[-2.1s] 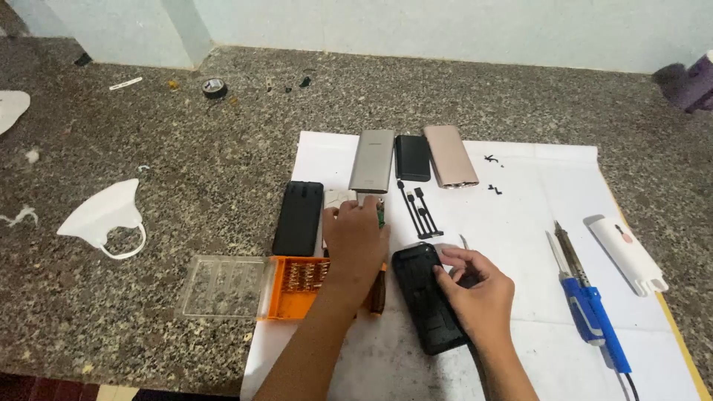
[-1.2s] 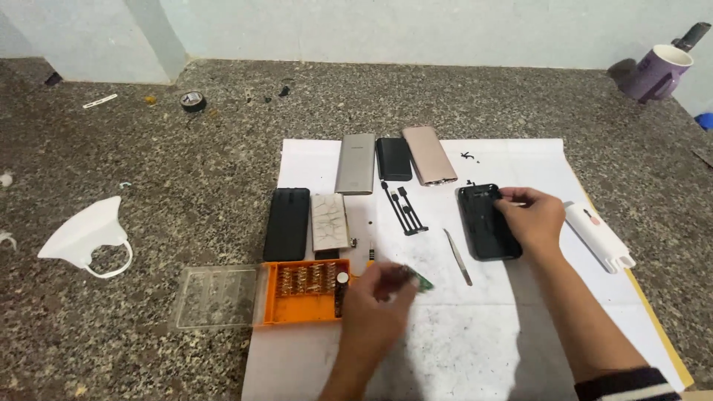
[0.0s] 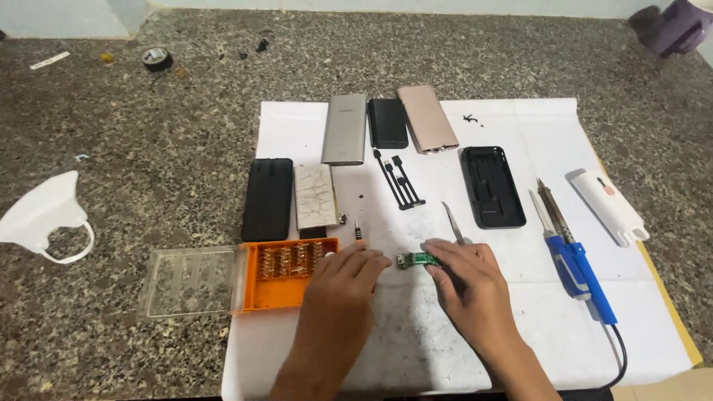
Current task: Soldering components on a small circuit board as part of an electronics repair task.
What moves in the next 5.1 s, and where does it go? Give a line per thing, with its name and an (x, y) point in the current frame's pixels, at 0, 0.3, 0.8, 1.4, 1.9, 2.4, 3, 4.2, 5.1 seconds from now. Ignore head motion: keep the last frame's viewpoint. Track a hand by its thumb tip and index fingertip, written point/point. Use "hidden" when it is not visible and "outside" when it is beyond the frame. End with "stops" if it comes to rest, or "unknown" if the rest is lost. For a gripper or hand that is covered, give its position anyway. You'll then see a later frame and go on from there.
orange and black screwdriver: (360, 241) (357, 247) (389, 256) (380, 222) (377, 228) (383, 234) (389, 235) (396, 233) (394, 232)
blue soldering iron: (577, 251) (577, 251) (577, 251) (577, 251) (577, 251) (577, 251) (577, 251) (577, 251) (613, 268)
left hand: (366, 283)/(388, 262) (359, 302)/(383, 283) (353, 256)/(384, 262) (364, 194)/(387, 220) (365, 196)/(384, 228) (362, 198)/(390, 222) (366, 206)/(396, 224) (384, 209)/(402, 235) (382, 209)/(400, 236)
right hand: (428, 270)/(426, 245) (428, 272)/(431, 245) (428, 274)/(436, 244) (426, 273)/(431, 250) (427, 276)/(434, 253) (432, 278)/(437, 258) (424, 278)/(437, 258) (596, 251)/(608, 244) (623, 288)/(635, 281)

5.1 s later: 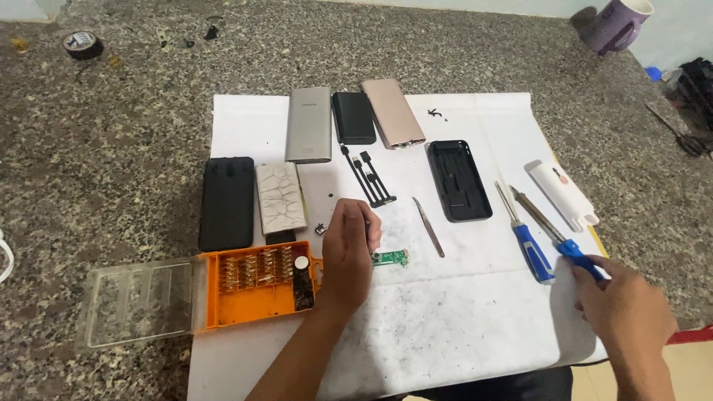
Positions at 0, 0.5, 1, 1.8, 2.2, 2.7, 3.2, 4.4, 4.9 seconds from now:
orange and black screwdriver: (367, 228) (368, 227) (369, 228) (374, 228) (374, 220) (374, 221) (375, 223) (387, 230) (388, 231)
blue soldering iron: (568, 250) (652, 251) (603, 200) (492, 254) (497, 250) (494, 250) (494, 255) (499, 259) (500, 259)
left hand: (354, 205)/(373, 233) (356, 204)/(373, 228) (356, 204)/(374, 226) (369, 217)/(380, 215) (386, 214)/(375, 201) (387, 215)/(375, 201) (394, 221)/(382, 205) (408, 234)/(391, 212) (409, 235)/(393, 212)
right hand: (576, 267)/(585, 260) (664, 267)/(672, 253) (652, 182)/(665, 157) (562, 231)/(537, 265) (568, 231)/(540, 268) (564, 229)/(538, 265) (566, 231)/(540, 268) (577, 233)/(547, 271) (577, 233)/(548, 272)

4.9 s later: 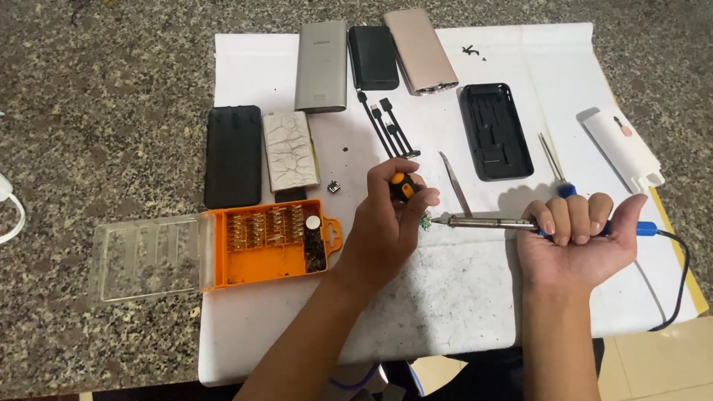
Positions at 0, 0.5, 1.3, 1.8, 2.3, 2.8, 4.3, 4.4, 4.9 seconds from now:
blue soldering iron: (540, 226) (540, 226) (542, 223) (546, 218) (537, 217) (520, 201) (515, 189) stops
left hand: (431, 196)/(413, 169) (432, 195)/(414, 169) (432, 195)/(415, 170) (430, 193)/(417, 170) (430, 195)/(417, 172) (431, 195)/(420, 174) (411, 184)/(416, 170) stops
right hand: (639, 196)/(595, 241) (637, 197)/(594, 241) (659, 188)/(601, 235) (673, 174)/(608, 229) (652, 165)/(599, 223) (593, 122)/(579, 180) (594, 112)/(585, 172) (586, 113)/(593, 167) (563, 112)/(566, 167)

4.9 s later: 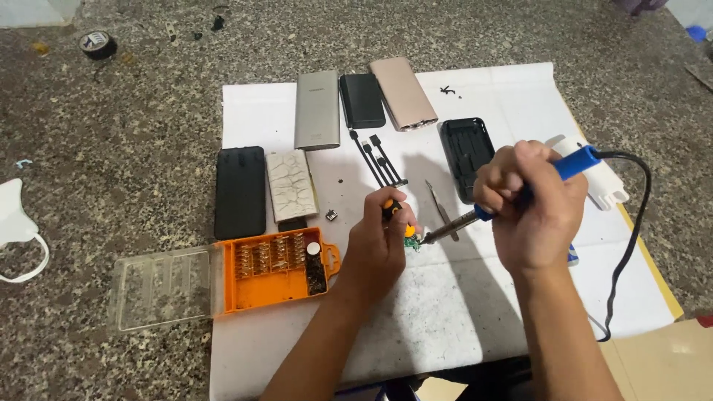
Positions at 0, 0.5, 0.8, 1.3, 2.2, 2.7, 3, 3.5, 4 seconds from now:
blue soldering iron: (485, 211) (483, 214) (479, 213) (478, 209) (474, 210) (468, 210) stops
right hand: (516, 148)/(526, 192) (493, 166)/(483, 121) (527, 143)/(527, 168) (503, 132)/(540, 182) (501, 132)/(539, 179) (489, 131)/(528, 178) stops

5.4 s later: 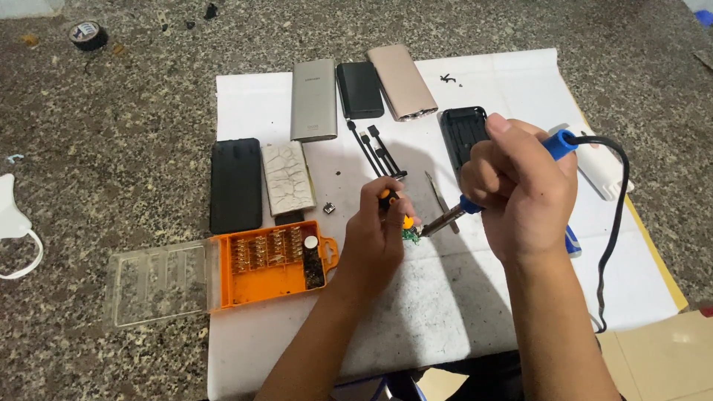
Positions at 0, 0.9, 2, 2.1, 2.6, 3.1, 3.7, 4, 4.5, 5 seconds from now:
blue soldering iron: (469, 204) (469, 203) (470, 202) (470, 202) (473, 202) (522, 209) (525, 237) (525, 240) stops
left hand: (402, 201)/(401, 190) (401, 203)/(402, 190) (401, 202)/(401, 190) (403, 203)/(403, 190) (417, 215)/(403, 189) stops
right hand: (493, 123)/(535, 170) (494, 121)/(537, 170) (496, 122)/(535, 174) (496, 123)/(537, 172) (502, 121)/(540, 170) (597, 142)/(594, 196) (612, 207)/(590, 248) (612, 213)/(588, 253) (619, 216)/(591, 255) (619, 215)/(593, 255)

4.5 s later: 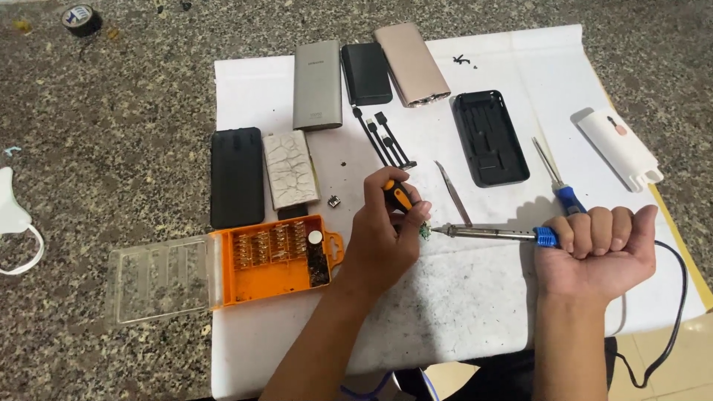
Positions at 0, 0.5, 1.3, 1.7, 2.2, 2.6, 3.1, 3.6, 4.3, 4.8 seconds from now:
blue soldering iron: (545, 236) (545, 236) (546, 236) (545, 236) (546, 235) (516, 280) (473, 312) (464, 321) stops
right hand: (647, 210)/(614, 252) (647, 209)/(616, 251) (646, 209)/(616, 251) (647, 209)/(615, 251) (647, 209)/(616, 250) (549, 204)/(513, 197) (455, 235)/(438, 230) (450, 244)/(428, 236) (441, 254)/(433, 238) (447, 247)/(430, 236)

